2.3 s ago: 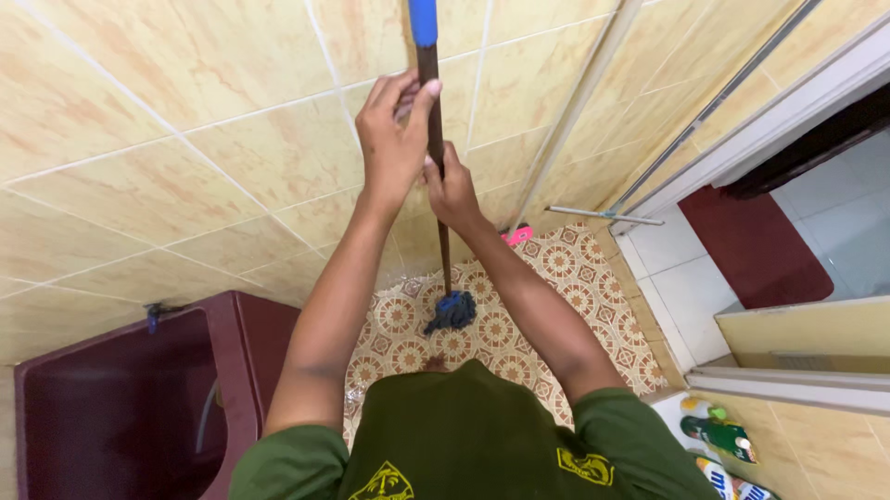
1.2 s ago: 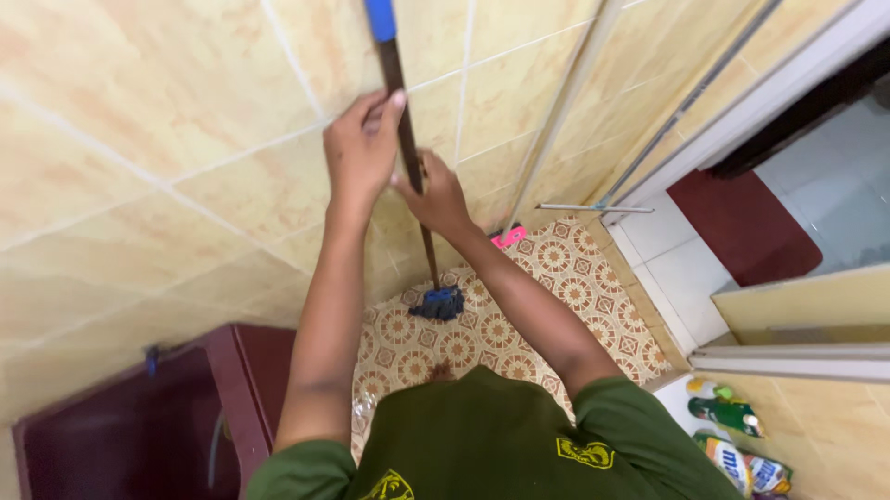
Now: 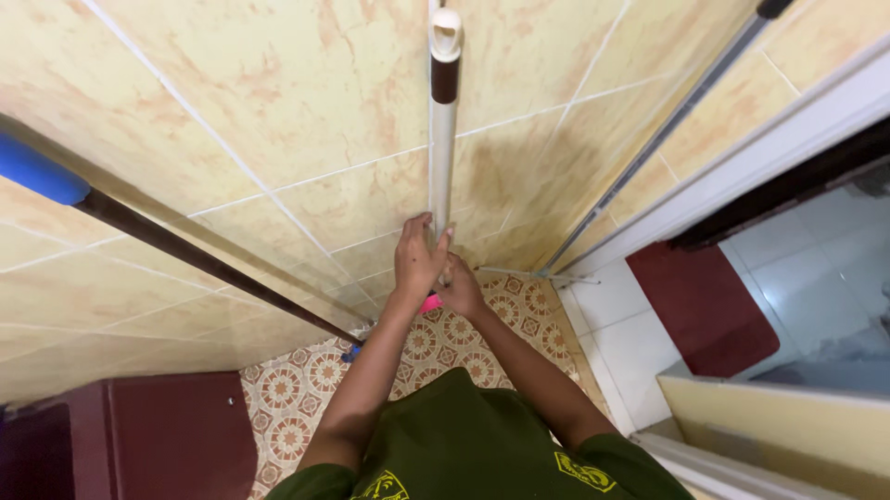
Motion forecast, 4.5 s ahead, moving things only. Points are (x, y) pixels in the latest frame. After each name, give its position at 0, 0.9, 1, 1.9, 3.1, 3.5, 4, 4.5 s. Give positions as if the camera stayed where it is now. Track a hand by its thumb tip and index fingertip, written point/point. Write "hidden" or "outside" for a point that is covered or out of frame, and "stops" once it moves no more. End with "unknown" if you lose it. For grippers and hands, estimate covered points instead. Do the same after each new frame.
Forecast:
pink scrub brush with long cream handle: (441, 174) (445, 223) (445, 239) (426, 379) outside outside outside outside
left hand: (448, 230)/(429, 214) (445, 273)/(438, 262) (442, 287)/(436, 275) (422, 415)/(414, 402) outside outside outside outside
right hand: (432, 282)/(441, 252) (437, 289)/(440, 278) (437, 298)/(443, 292) (409, 429)/(443, 408) outside/(430, 499) outside/(405, 498) outside outside

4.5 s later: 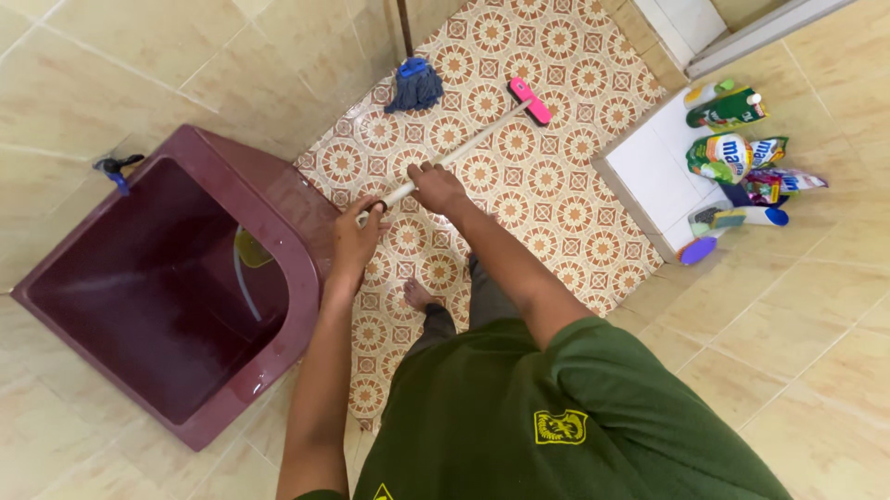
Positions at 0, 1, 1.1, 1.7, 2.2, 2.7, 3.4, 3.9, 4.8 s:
pink scrub brush with long cream handle: (452, 156) (579, 55) (584, 53) (504, 96) (545, 105) (607, 82) (499, 120) (578, 142) (553, 71)
left hand: (379, 206)/(379, 197) (530, 83)/(524, 72) (539, 85)/(534, 73) (431, 120)/(428, 104) (469, 142)/(468, 130) (556, 112)/(555, 97) (417, 77)/(410, 67) (514, 88)/(511, 80) outside
right hand: (412, 195)/(413, 177) (543, 98)/(550, 81) (552, 90)/(559, 80) (461, 129)/(476, 107) (498, 134)/(519, 112) (564, 116)/(582, 93) (456, 116)/(470, 121) (533, 132)/(545, 139) (507, 61)/(522, 67)

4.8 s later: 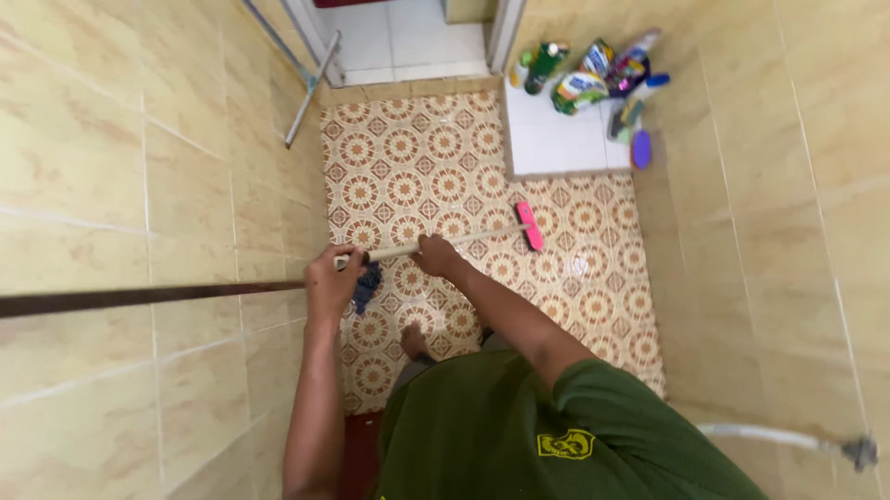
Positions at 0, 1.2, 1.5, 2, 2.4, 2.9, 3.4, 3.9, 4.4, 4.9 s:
pink scrub brush with long cream handle: (445, 243) (524, 230) (463, 236) (523, 225) (597, 210) (542, 218) (493, 228) (566, 203) (610, 193) (516, 191)
left hand: (361, 251)/(357, 248) (461, 241)/(461, 236) (387, 238)/(390, 234) (466, 238)/(467, 231) (556, 233)/(552, 224) (486, 232)/(485, 223) (438, 238)/(438, 229) (519, 218)/(516, 211) (571, 204)/(566, 196) (466, 172)/(466, 169)
right hand: (409, 255)/(419, 244) (488, 238)/(497, 225) (429, 239)/(439, 232) (491, 239)/(500, 224) (561, 226)/(570, 203) (506, 229)/(512, 220) (459, 241)/(471, 224) (527, 220)/(538, 201) (568, 213)/(581, 195) (480, 202)/(494, 191)

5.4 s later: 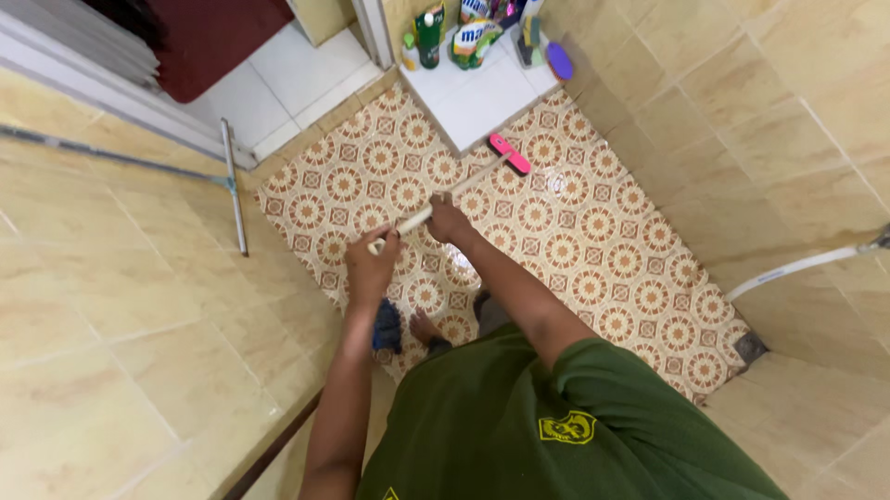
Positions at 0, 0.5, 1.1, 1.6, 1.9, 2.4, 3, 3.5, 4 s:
pink scrub brush with long cream handle: (448, 197) (517, 146) (512, 161) (456, 208) (495, 197) (584, 176) (545, 138) (518, 115) (561, 177)
left hand: (394, 233)/(392, 224) (477, 178)/(474, 174) (475, 195)/(469, 186) (373, 203)/(372, 200) (411, 177)/(402, 169) (518, 141)/(511, 137) (493, 59)/(487, 59) (470, 25)/(472, 28) (499, 139)/(505, 145)
right hand: (425, 217)/(430, 196) (490, 178)/(493, 157) (487, 186)/(491, 161) (430, 214)/(433, 204) (467, 202)/(466, 190) (548, 176)/(556, 163) (508, 142)/(526, 129) (499, 112)/(503, 111) (540, 180)/(545, 178)

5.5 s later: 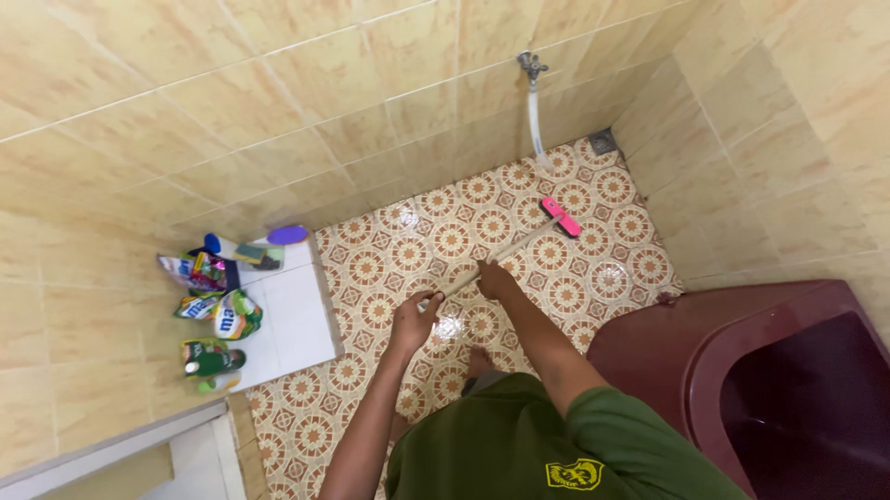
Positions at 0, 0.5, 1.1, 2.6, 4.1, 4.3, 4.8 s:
pink scrub brush with long cream handle: (494, 260) (487, 259) (390, 339) outside outside outside outside
left hand: (441, 295)/(435, 291) (431, 291)/(433, 287) (306, 400)/(310, 392) outside outside outside outside
right hand: (477, 280)/(476, 258) (472, 272)/(473, 261) (376, 355)/(384, 345) outside (481, 495)/outside outside outside

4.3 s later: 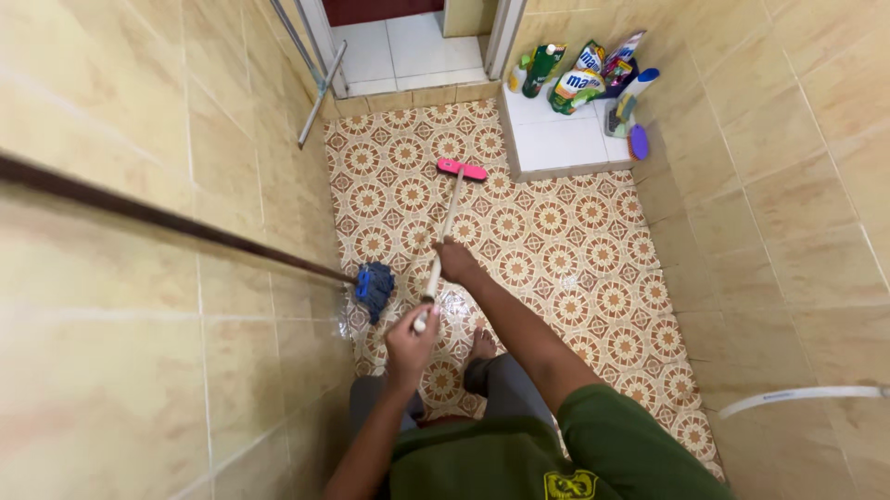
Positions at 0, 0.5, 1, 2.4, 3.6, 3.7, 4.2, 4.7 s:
pink scrub brush with long cream handle: (445, 242) (448, 285) (454, 284) (487, 317) (487, 310) (467, 310) (457, 312) (508, 317)
left hand: (436, 312)/(432, 307) (448, 342)/(443, 333) (447, 359)/(439, 336) (434, 358)/(434, 349) (414, 324)/(414, 320) (385, 315)/(385, 310) (365, 309)/(366, 310) (431, 329)/(432, 322)
right hand: (435, 265)/(434, 246) (432, 289)/(439, 266) (448, 304)/(445, 284) (470, 321)/(471, 306) (459, 309)/(464, 297) (437, 308)/(442, 299) (430, 312)/(435, 303) (482, 316)/(486, 307)

